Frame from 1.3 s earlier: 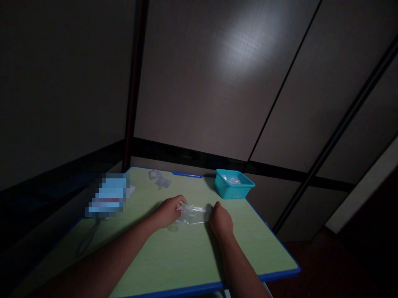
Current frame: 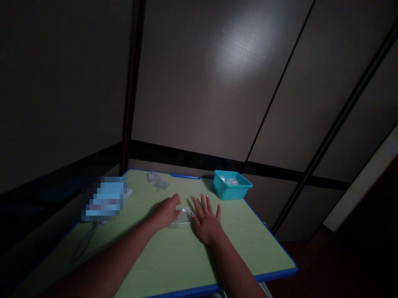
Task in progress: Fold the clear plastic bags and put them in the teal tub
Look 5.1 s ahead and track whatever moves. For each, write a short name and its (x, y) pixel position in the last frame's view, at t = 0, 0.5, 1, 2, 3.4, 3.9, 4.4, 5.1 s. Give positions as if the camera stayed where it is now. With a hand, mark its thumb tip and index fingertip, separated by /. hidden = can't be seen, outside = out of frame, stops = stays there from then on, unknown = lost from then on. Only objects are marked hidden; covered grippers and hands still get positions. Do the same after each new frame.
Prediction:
left hand: (179, 211)/(180, 205) (186, 204)/(186, 197) (190, 221)/(197, 215) (189, 225)/(194, 225) (189, 226)/(195, 221) (189, 227)/(195, 222) unknown
right hand: (194, 214)/(195, 198) (193, 213)/(199, 194) (197, 209)/(203, 190) (195, 209)/(201, 189) (198, 210)/(204, 195) (198, 210)/(203, 194) (194, 209)/(198, 190) (193, 214)/(196, 201)

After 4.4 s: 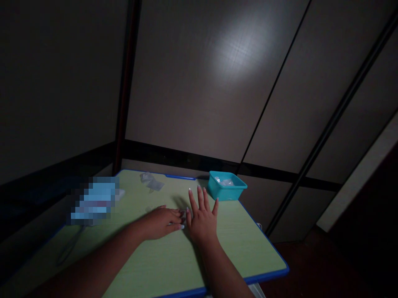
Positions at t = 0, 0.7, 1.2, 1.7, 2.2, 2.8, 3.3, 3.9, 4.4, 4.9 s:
clear plastic bag: (185, 219) (184, 217) (185, 218) (183, 217) (181, 218) (181, 219) (179, 218) (179, 219) (174, 217) (182, 219)
right hand: (187, 210)/(191, 190) (186, 215)/(189, 201) (189, 212)/(194, 194) (187, 215)/(189, 202) (188, 214)/(189, 203) (197, 212)/(197, 201) unknown

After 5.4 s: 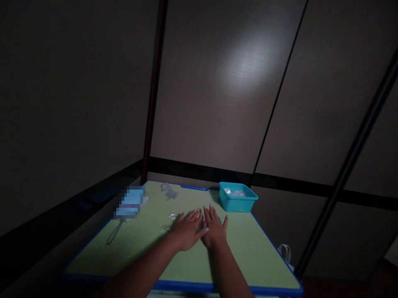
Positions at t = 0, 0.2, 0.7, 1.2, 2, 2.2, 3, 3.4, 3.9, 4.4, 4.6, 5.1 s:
clear plastic bag: (192, 220) (196, 223) (192, 224) (192, 224) (196, 224) (197, 225) (204, 226) (203, 225) (203, 225) (200, 224) (201, 225) (202, 221)
left hand: (205, 230)/(203, 216) (199, 230)/(197, 217) (181, 222)/(178, 210) (183, 220)/(181, 205) (185, 225)/(185, 213) (183, 224)/(182, 211) (197, 223)/(201, 211) (194, 226)/(197, 214) (197, 227)/(197, 212) (198, 227)/(197, 211) unknown
right hand: (205, 220)/(204, 208) (201, 223)/(200, 212) (202, 223)/(203, 213) (203, 219)/(205, 207) (208, 223)/(209, 212) (210, 223)/(212, 213) (222, 217)/(224, 217) (219, 219)/(223, 219) (219, 222)/(222, 225) (215, 217)/(220, 223) (215, 216)/(218, 216) (216, 216)/(221, 213)

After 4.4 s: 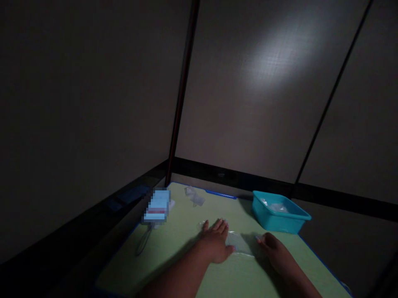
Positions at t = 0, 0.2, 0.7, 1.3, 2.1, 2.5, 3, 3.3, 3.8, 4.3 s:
clear plastic bag: (238, 243) (237, 244) (239, 240) (231, 230) (238, 239) (236, 241) (231, 241) (234, 238) (223, 238) (238, 240)
right hand: (257, 238)/(263, 246) (257, 237)/(258, 236) (259, 236)/(263, 232) (232, 209)/(236, 203) (262, 227)/(270, 221) (251, 240)/(247, 226) (236, 240)/(237, 228) (251, 239)/(258, 228) (224, 230)/(223, 218) (264, 235)/(272, 236)

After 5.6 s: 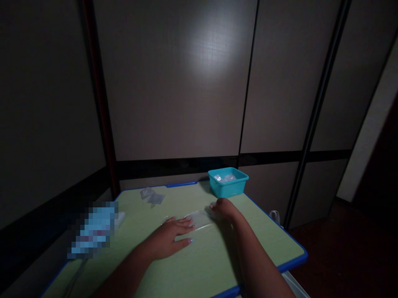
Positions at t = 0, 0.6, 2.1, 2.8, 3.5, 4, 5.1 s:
clear plastic bag: (198, 220) (198, 220) (200, 216) (193, 216) (186, 216) (185, 218) (179, 223)
left hand: (190, 242)/(196, 228) (187, 234)/(192, 221) (191, 243)/(197, 228) (189, 242)/(197, 228) (191, 244)/(196, 231) (191, 246)/(195, 231) (191, 248)/(198, 228)
right hand: (212, 208)/(217, 210) (214, 209)/(218, 210) (214, 195)/(214, 197) (194, 192)/(197, 197) (193, 192)/(183, 204) (202, 187)/(199, 191) (194, 237)/(192, 208)

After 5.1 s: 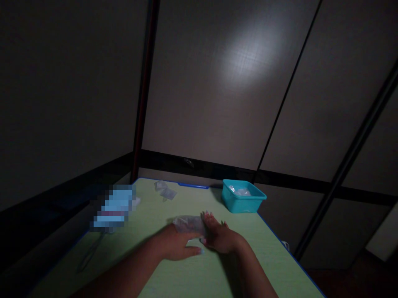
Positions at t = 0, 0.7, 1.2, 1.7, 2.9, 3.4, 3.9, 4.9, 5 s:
clear plastic bag: (190, 224) (189, 224) (190, 225) (193, 223) (190, 231) (188, 233) (196, 230) (180, 224) (181, 225)
right hand: (202, 244)/(203, 213) (204, 231)/(202, 212) (208, 231)/(203, 211) (208, 230)/(203, 211) (208, 233)/(203, 211) (208, 233)/(203, 211) (207, 231)/(201, 212) (193, 246)/(190, 221) (193, 248)/(189, 222)

